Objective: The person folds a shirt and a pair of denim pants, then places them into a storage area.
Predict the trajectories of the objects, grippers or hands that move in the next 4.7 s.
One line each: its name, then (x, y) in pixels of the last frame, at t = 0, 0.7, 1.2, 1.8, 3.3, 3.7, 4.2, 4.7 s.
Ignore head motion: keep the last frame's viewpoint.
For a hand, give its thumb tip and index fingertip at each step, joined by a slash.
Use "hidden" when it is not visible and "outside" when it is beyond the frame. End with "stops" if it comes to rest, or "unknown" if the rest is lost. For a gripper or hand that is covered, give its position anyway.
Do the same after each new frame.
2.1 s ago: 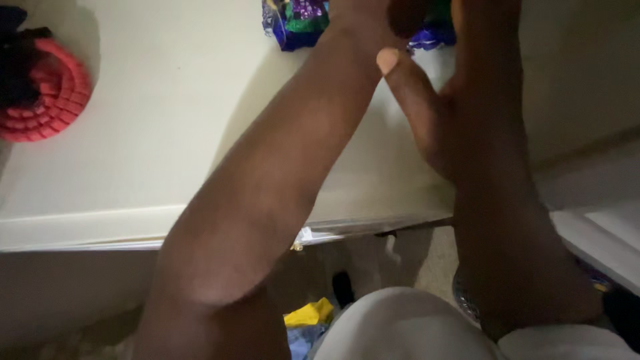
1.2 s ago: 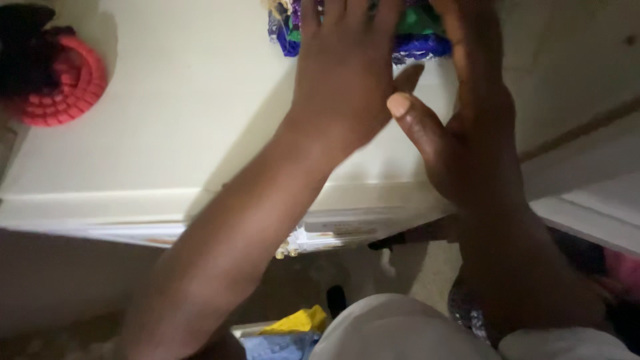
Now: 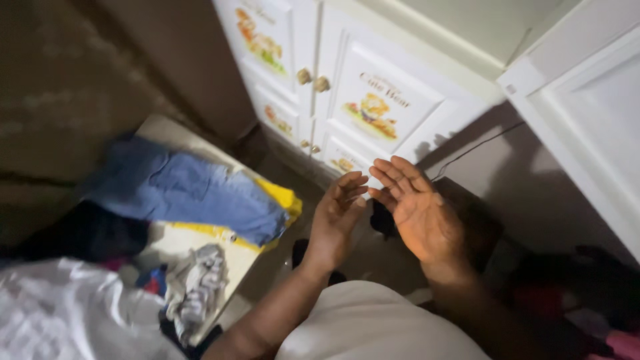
white long-sleeved shirt: (70, 318) (70, 318) (70, 318) (70, 318) (98, 336) (99, 335) (104, 328) (93, 350)
left hand: (363, 200)/(360, 173) (217, 303)/(212, 280) outside/(102, 350) (93, 354)/(92, 341) outside outside outside outside
right hand: (437, 198)/(393, 158) (224, 293)/(210, 268) (93, 354)/(89, 340) (63, 326)/(65, 323) (0, 351)/(11, 341) (3, 348)/(13, 337) (17, 346)/(26, 336) (10, 349)/(12, 348)

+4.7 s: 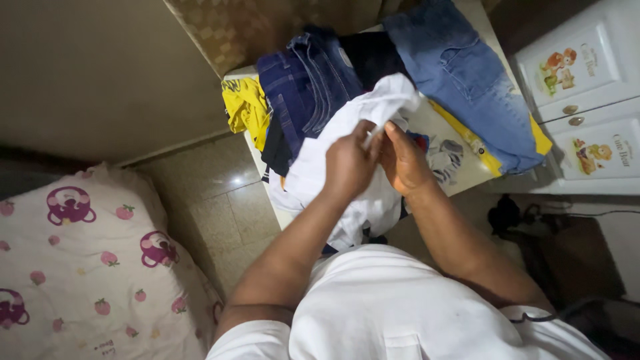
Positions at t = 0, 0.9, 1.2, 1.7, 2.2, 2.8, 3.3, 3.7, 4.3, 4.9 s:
white long-sleeved shirt: (345, 160) (508, 169) (530, 195) (564, 230) (558, 211) (578, 180) (543, 149) (499, 129) (492, 115) (475, 110)
left hand: (381, 136)/(374, 129) (517, 189)/(515, 173) (515, 195)/(502, 158) (514, 235)/(516, 217) (517, 189)/(513, 191) (542, 193)/(541, 189) (503, 141)/(501, 144) (462, 100)/(456, 104) (450, 80)/(443, 85) (438, 65)/(432, 69)
right hand: (391, 126)/(378, 123) (612, 184)/(592, 159) outside outside outside outside outside outside (626, 50)/(616, 55) (580, 29)/(572, 36)

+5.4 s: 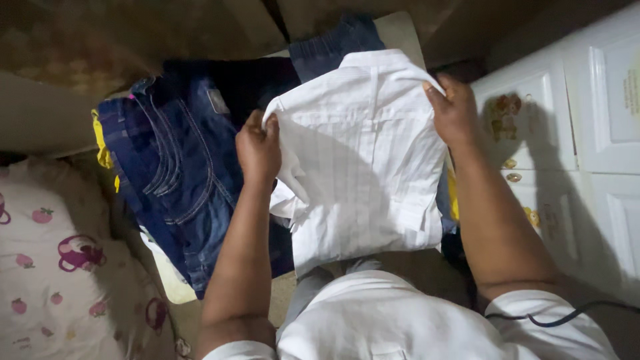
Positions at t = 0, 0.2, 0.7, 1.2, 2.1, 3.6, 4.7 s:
white long-sleeved shirt: (362, 160) (358, 154) (353, 154) (361, 153) (370, 170) (375, 177) (368, 169)
left hand: (274, 116)/(272, 120) (275, 107)/(270, 109) (274, 100)/(270, 100) (295, 135)/(274, 114) (373, 221)/(370, 200) (351, 180)/(356, 182) (421, 176)/(427, 153)
right hand: (426, 84)/(431, 84) (409, 75)/(412, 81) (388, 66)/(390, 64) (419, 122)/(430, 103) (402, 223)/(409, 194) (377, 209)/(374, 202) (430, 198)/(432, 191)

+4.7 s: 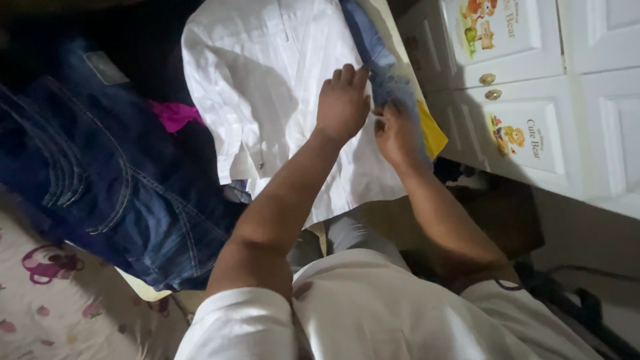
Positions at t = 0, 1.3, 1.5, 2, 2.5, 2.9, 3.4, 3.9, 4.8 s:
white long-sleeved shirt: (300, 100) (312, 97) (306, 94) (294, 84) (287, 86) (271, 89) (289, 100) (302, 110) (300, 114)
left hand: (364, 97)/(365, 67) (356, 90)/(342, 52) (343, 107)/(325, 68) (341, 128)/(320, 93) (335, 127)/(312, 92) (260, 125)/(233, 98) (235, 140)/(194, 116) (231, 132)/(192, 114) (260, 109)/(245, 90)
right hand: (378, 122)/(380, 113) (416, 92)/(422, 85) (377, 81)/(388, 54) (317, 49)/(320, 1) (305, 26)/outside (288, 54)/(298, 17) (260, 127)/(259, 107) (262, 143)/(260, 127) (297, 113)/(277, 108)

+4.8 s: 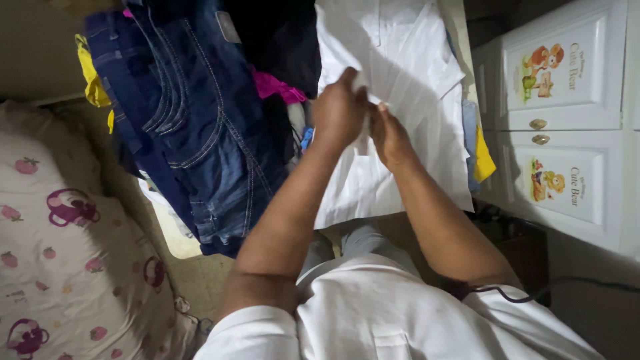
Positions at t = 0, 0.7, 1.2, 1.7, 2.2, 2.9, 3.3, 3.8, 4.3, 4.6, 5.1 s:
white long-sleeved shirt: (395, 105) (391, 109) (379, 110) (377, 109) (372, 103) (366, 87) (364, 80) (364, 85) (372, 92) (384, 114) (387, 129)
left hand: (363, 91)/(353, 73) (340, 109)/(338, 77) (314, 90)/(310, 75) (299, 85)/(294, 75) (300, 84)/(297, 76) (298, 85)/(295, 76) (298, 72)/(295, 78) (296, 75)/(295, 82) (300, 79)/(297, 82) (301, 87)/(296, 86) (318, 125)/(295, 103)
right hand: (384, 107)/(361, 101) (403, 115)/(391, 102) (393, 108)/(388, 92) (386, 119)/(383, 107) (369, 66)/(369, 66) (314, 9)/(322, 15) (316, 18)/(319, 20) (316, 6)/(316, 10) (381, 85)/(381, 74) (367, 145)/(369, 120) (364, 173)/(374, 142)

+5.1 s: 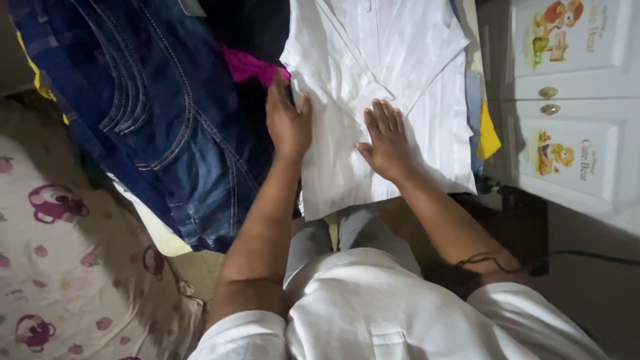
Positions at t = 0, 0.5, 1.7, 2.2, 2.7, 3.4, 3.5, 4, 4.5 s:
white long-sleeved shirt: (380, 95) (384, 98) (382, 119) (397, 118) (408, 111) (410, 109) (410, 109) (402, 107) (402, 120)
left hand: (305, 95)/(278, 71) (308, 108)/(283, 91) (292, 69)/(273, 59) (311, 56)/(298, 56) (319, 36)/(313, 29) (371, 22)/(364, 12) (373, 24)/(364, 14) (368, 121)/(364, 107) (378, 205)/(376, 193)
right hand: (358, 145)/(366, 110) (364, 154)/(375, 128) (303, 219)/(303, 189) (304, 200)/(315, 171) (326, 191)/(336, 165) (392, 168)/(385, 159) (394, 166)/(386, 158) (389, 166)/(382, 161) (395, 168)/(391, 164)

